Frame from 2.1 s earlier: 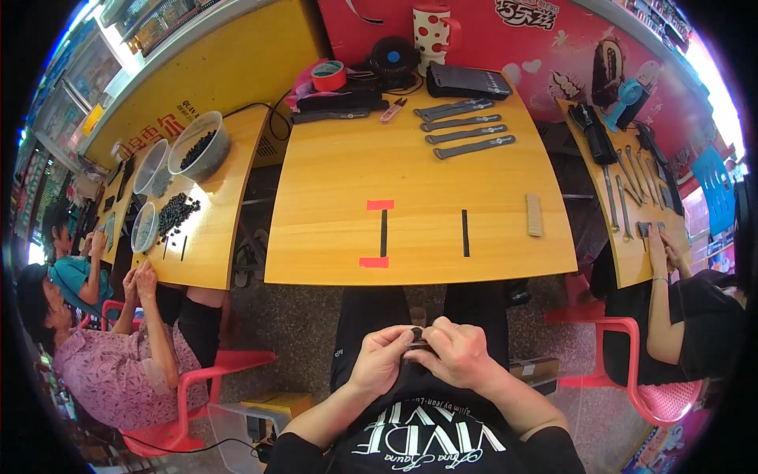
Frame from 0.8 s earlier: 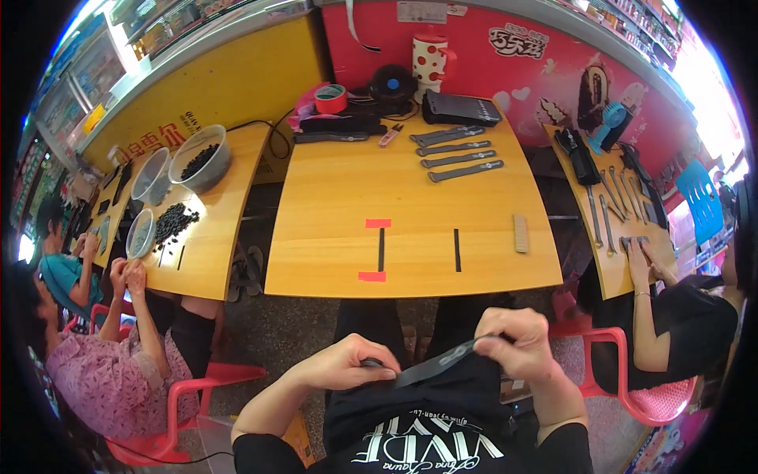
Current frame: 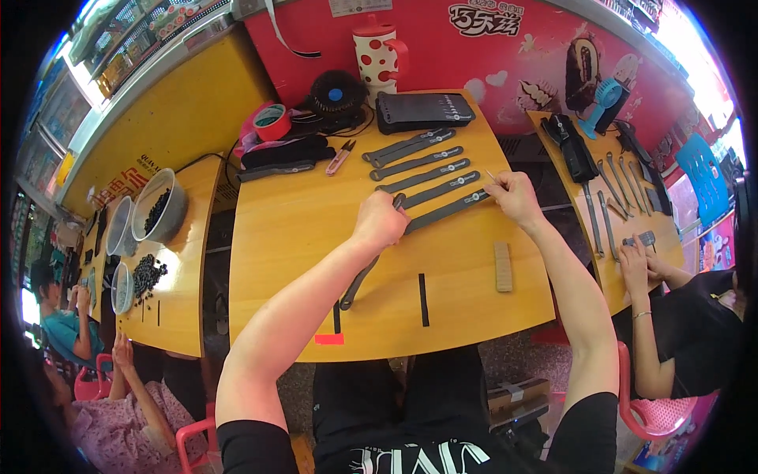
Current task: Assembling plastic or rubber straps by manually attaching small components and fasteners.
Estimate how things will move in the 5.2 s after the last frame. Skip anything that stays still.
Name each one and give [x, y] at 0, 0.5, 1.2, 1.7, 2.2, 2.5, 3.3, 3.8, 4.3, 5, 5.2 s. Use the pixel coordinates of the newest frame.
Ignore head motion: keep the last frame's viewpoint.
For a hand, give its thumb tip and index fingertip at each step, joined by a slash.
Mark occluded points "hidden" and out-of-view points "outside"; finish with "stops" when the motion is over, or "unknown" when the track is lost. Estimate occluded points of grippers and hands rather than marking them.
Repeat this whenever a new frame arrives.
stack of gray straps: [362, 273] [352, 265] [362, 410] [368, 444] [370, 440] [384, 445] [380, 432] [380, 429] [381, 429] [390, 407] [394, 409]
small metal pick tool: [493, 178] [522, 156] hidden hidden hidden [407, 416] [396, 405] [397, 404] [397, 405] [400, 408] hidden
left hand: [402, 218]/[399, 221] [389, 211]/[380, 216] [384, 404]/[388, 399] [401, 417]/[406, 414] [399, 411]/[404, 408] [401, 414]/[412, 415] [377, 398]/[402, 401] [376, 397]/[401, 400] [377, 397]/[401, 400] [389, 408]/[401, 417] [394, 412]/[402, 421]
right hand: [485, 188]/[496, 194] [513, 165]/[517, 169] [676, 436]/[682, 429] unknown

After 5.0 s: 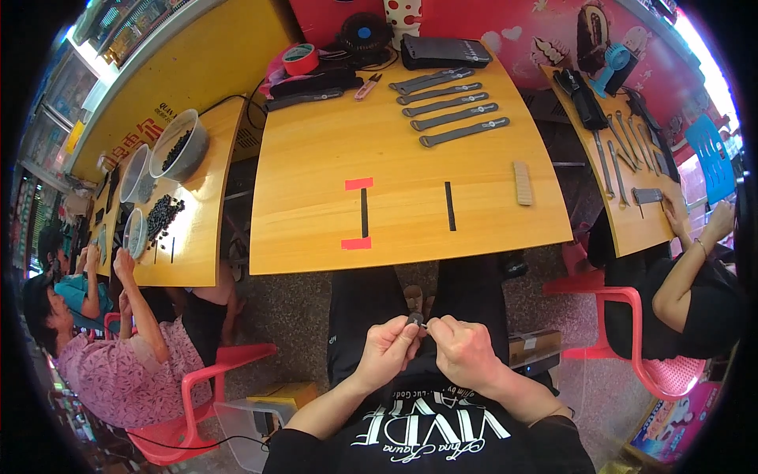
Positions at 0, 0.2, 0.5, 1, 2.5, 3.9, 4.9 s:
stack of gray straps: [415, 324] [418, 326] [420, 329] [412, 347] [381, 348] [404, 329] [408, 329]
small metal pick tool: [424, 325] hidden hidden hidden [406, 323] [410, 330] [413, 342]
left hand: [413, 324]/[424, 336] [417, 329]/[425, 341] [417, 332]/[423, 344] [400, 349]/[396, 358] [387, 316]/[405, 330] [405, 333]/[413, 337] [409, 334]/[420, 327]
right hand: [440, 340]/[435, 334] [436, 338]/[433, 335] [430, 333]/[430, 335] [475, 324]/[475, 330] [416, 330]/[420, 332] [413, 332]/[423, 330] [424, 335]/[417, 322]

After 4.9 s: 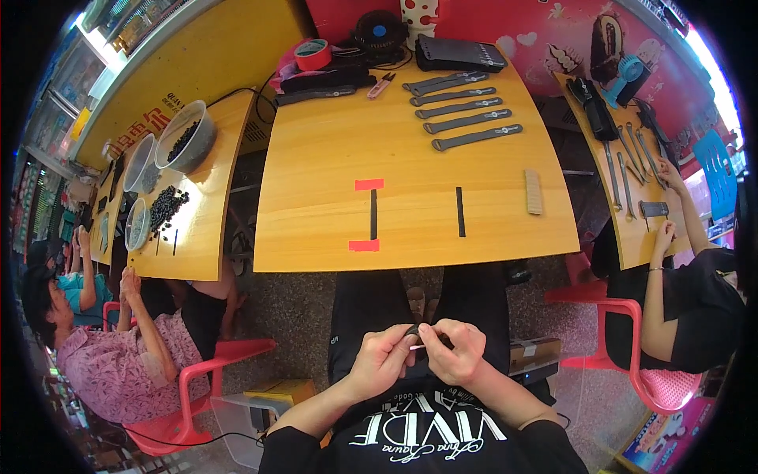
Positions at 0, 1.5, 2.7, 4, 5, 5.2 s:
stack of gray straps: [412, 333] [405, 350] [396, 375] [214, 330] [250, 211] [265, 222]
gray strap with logo: hidden hidden hidden [402, 369] [366, 157] [342, 150]
small metal pick tool: [417, 347] hidden [394, 361] hidden hidden hidden
left hand: [413, 338]/[424, 332] [406, 329]/[419, 321] [395, 335]/[404, 343] [173, 300]/[183, 293] [306, 171]/[296, 176] [310, 172]/[302, 170]
right hand: [429, 340]/[423, 328] [421, 333]/[424, 329] [402, 352]/[398, 337] [464, 337]/[481, 337] [414, 128]/[420, 130] [384, 121]/[385, 122]

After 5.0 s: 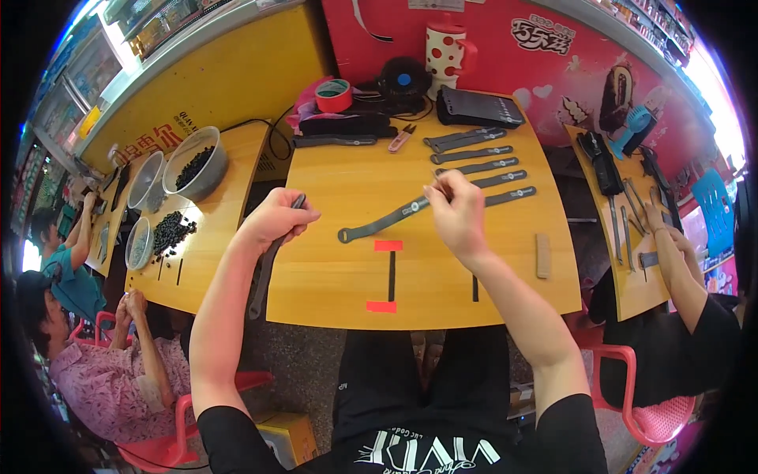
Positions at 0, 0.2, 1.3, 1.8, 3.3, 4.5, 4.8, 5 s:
stack of gray straps: [268, 261] [280, 270] [413, 384] [413, 366] [414, 373] [433, 372] [386, 379] [406, 379]
gray strap with logo: [388, 219] [362, 206] stops
small metal pick tool: hidden hidden hidden [434, 353] [433, 355] hidden hidden [436, 372]
left hand: [326, 226]/[315, 230] [328, 225]/[320, 222] [410, 325]/[435, 326] [412, 342]/[426, 347] [418, 350]/[428, 354] [428, 378]/[427, 380] [381, 388]/[381, 395] [412, 370]/[420, 364]
right hand: [437, 193]/[442, 195] [405, 178]/[406, 179] [410, 380]/[421, 376] [442, 363]/[441, 355] [446, 377]/[443, 355] [432, 388]/[431, 360] [580, 336]/[587, 319] [435, 391]/[438, 373]

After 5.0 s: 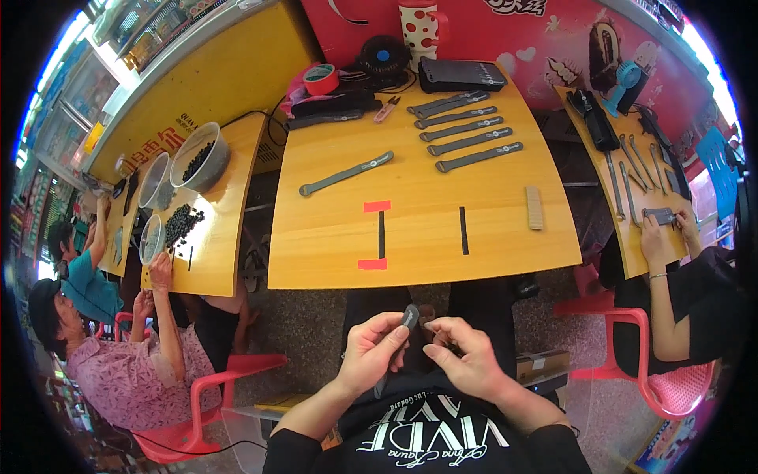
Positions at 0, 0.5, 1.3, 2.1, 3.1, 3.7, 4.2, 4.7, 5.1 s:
stack of gray straps: [398, 338] [399, 351] [421, 329] [420, 335] [410, 376] [406, 379] [405, 376] [403, 397] [402, 360]
small metal pick tool: [428, 329] [421, 324] hidden hidden hidden hidden hidden [457, 361] [425, 381]
left hand: [404, 329]/[412, 323] [407, 327]/[415, 315] [416, 335]/[418, 328] [420, 340]/[422, 333] [420, 341]/[426, 342] [414, 333]/[416, 336] [407, 331]/[411, 335] [377, 305]/[383, 307] [410, 333]/[426, 334]
right hand: [428, 350]/[430, 330] [431, 339]/[426, 324] [426, 335]/[434, 337] [432, 334]/[440, 333] [430, 346]/[439, 346] [423, 349]/[427, 316] [422, 348]/[416, 335] [410, 378]/[419, 375] [420, 351]/[423, 348]

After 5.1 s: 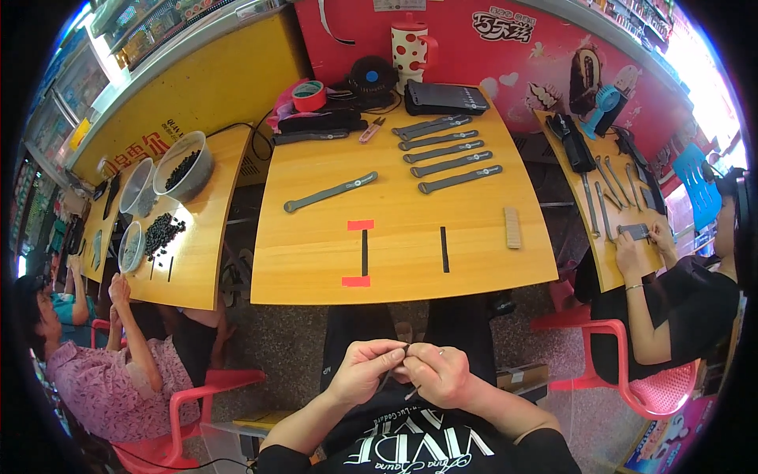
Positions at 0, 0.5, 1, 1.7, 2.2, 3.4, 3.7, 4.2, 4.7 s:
stack of gray straps: [388, 374] [390, 379] [274, 353] [330, 385] [263, 309] [369, 355] [392, 348] [408, 345] [408, 342]
gray strap with logo: hidden hidden [333, 388] [352, 390] [357, 303] [330, 191] stops
small metal pick tool: [412, 393] hidden hidden hidden hidden [392, 321] [418, 348] [422, 341] [424, 339]
left hand: [395, 348]/[411, 349] [395, 351]/[407, 357] [248, 321]/[252, 322] [354, 406]/[354, 384] [286, 311]/[286, 317] [364, 326]/[390, 323] [388, 354]/[394, 350] [402, 339]/[409, 344] [403, 338]/[409, 342]
right hand: [406, 365]/[410, 362] [406, 378]/[404, 371] [365, 417]/[367, 410] [386, 389]/[393, 387] [431, 285]/[429, 280] [409, 328]/[394, 320] [427, 358]/[416, 352] [434, 351]/[430, 342] [436, 351]/[432, 342]

